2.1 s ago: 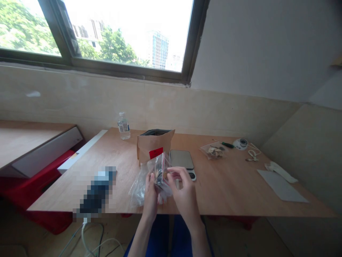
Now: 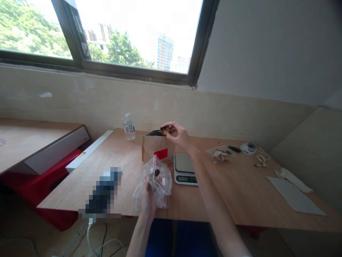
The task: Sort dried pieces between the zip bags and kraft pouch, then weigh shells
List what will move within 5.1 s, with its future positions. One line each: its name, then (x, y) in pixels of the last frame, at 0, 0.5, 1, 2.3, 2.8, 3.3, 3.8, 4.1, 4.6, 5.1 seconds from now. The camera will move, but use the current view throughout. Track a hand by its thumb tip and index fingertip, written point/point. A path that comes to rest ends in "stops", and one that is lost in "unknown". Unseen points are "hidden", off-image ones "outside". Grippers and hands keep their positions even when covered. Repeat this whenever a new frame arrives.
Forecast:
dark dried piece: (157, 173) (156, 174) (155, 177) (174, 129) (166, 134) hidden hidden hidden hidden hidden
left hand: (149, 177)/(154, 171) (149, 177)/(153, 171) (154, 177)/(152, 165) (146, 175)/(145, 169) (148, 175)/(147, 170) (151, 176)/(150, 171) (153, 176)/(154, 171) (158, 177)/(159, 173) (152, 171)/(152, 174) (166, 186)/(168, 177)
right hand: (167, 132)/(163, 127) (165, 137)/(160, 139) (168, 164)/(162, 168) (173, 132)/(173, 125) (166, 135)/(161, 136) (173, 136)/(168, 134) (174, 140)/(167, 139) (162, 167)/(163, 163) (199, 155)/(198, 154) (218, 154)/(218, 156)

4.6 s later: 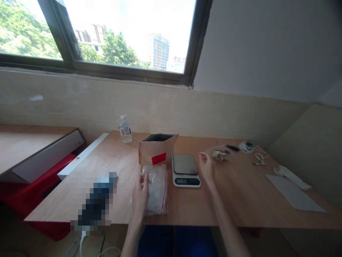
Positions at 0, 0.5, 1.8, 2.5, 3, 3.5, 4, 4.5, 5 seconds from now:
clear zip bag with red seal: (154, 187) (153, 188) (148, 190) stops
clear zip bag with red seal: (218, 156) (217, 152) (169, 181) (168, 181) (170, 180) (168, 179) stops
left hand: (150, 176)/(149, 178) (164, 190)/(167, 181) (171, 187)/(176, 184) (174, 188)/(174, 196) (173, 189)/(174, 195) (171, 187)/(172, 196) stops
right hand: (198, 157)/(197, 155) (217, 154)/(217, 156) (174, 189)/(172, 187) (176, 188)/(172, 192) (176, 188)/(174, 194) (174, 188)/(173, 195) (174, 188)/(171, 193) (174, 186)/(172, 191) (172, 188)/(171, 192)

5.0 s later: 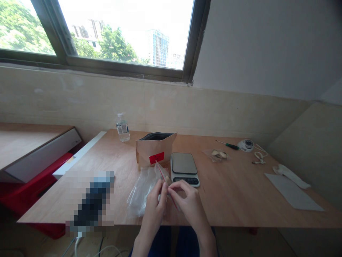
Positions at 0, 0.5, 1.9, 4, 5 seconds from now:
clear zip bag with red seal: (165, 178) (166, 180) (177, 183) (154, 179) (152, 182)
tan and dark dried pieces: hidden hidden (171, 182) (169, 174) (161, 139)
tan dried pieces: hidden hidden (175, 190) (152, 193) (148, 192)
left hand: (168, 185)/(168, 194) (169, 186)/(170, 187) (156, 184)/(173, 175) (141, 177)/(149, 175) (139, 179)/(147, 174)
right hand: (170, 188)/(169, 192) (174, 185)/(170, 186) (190, 175)/(189, 179) (164, 177)/(165, 164) (158, 147)/(156, 137)

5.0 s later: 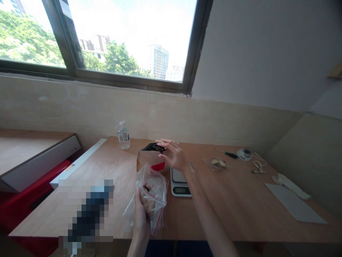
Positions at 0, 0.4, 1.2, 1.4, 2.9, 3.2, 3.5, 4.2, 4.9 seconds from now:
clear zip bag with red seal: (152, 191) (152, 191) (156, 188) (158, 185) (155, 176) (155, 185) (157, 188) (148, 186) (151, 188)
small dark dried piece: hidden hidden hidden hidden (150, 198) (153, 197) (152, 198) (171, 143) hidden
right hand: (158, 156)/(157, 146) (165, 148)/(164, 141) (172, 162)/(165, 168) (160, 184)/(155, 178) (171, 155)/(165, 156) (153, 193)/(150, 184) (151, 200)/(149, 185) (171, 144)/(163, 139) (168, 148)/(161, 150)

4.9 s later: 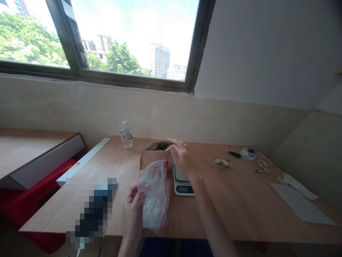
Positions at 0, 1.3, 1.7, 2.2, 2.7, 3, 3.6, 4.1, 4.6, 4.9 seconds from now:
clear zip bag with red seal: (154, 187) (164, 207) (156, 204) (157, 200) (154, 200) stops
clear zip bag with pale shells: (220, 163) (220, 163) (220, 163) (220, 163) (220, 163) (219, 163) (202, 160) (181, 171) (192, 161) (185, 189)
handful of tan shells: hidden hidden hidden hidden hidden hidden (203, 167) (181, 189) (189, 189) (181, 202)
left hand: (144, 189)/(141, 187) (150, 187)/(151, 185) (145, 186)/(142, 182) (159, 195)/(161, 191) (159, 200)/(161, 195) (158, 199)/(160, 194) (156, 192)/(162, 192) (161, 195)/(168, 195) (170, 198)/(173, 190) (169, 198)/(168, 202)
right hand: (171, 147)/(164, 149) (163, 173)/(161, 180) (163, 175)/(161, 182) (171, 175)/(170, 171) (206, 169)/(207, 166) (211, 168)/(213, 164) (216, 157)/(213, 155) (191, 174)/(187, 175) (199, 175)/(195, 176) (188, 179)/(183, 178)

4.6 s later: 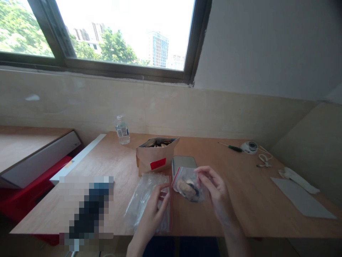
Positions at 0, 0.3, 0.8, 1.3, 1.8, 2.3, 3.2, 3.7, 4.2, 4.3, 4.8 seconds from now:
clear zip bag with pale shells: hidden (182, 203) (151, 196) (151, 194) (176, 194) hidden (156, 201) (152, 194) (154, 193) (154, 194) (152, 195)
handful of tan shells: (188, 188) (179, 202) (178, 194) (177, 186) (176, 179) (159, 201) (157, 202) (157, 196) (162, 191) (165, 191) (175, 193)
left hand: (168, 196)/(171, 188) (167, 197)/(166, 201) (156, 192)/(156, 192) (155, 190)/(158, 193) (161, 196)/(163, 206) unknown
right hand: (199, 174)/(195, 175) (186, 179)/(181, 178) (159, 191)/(156, 190) (159, 192)/(156, 198) (195, 164)/(193, 168) (172, 170)/(171, 170) (156, 220)/(147, 186) (156, 206)/(149, 181) (159, 204)/(151, 181) (161, 203)/(155, 180) (173, 199)/(164, 190)

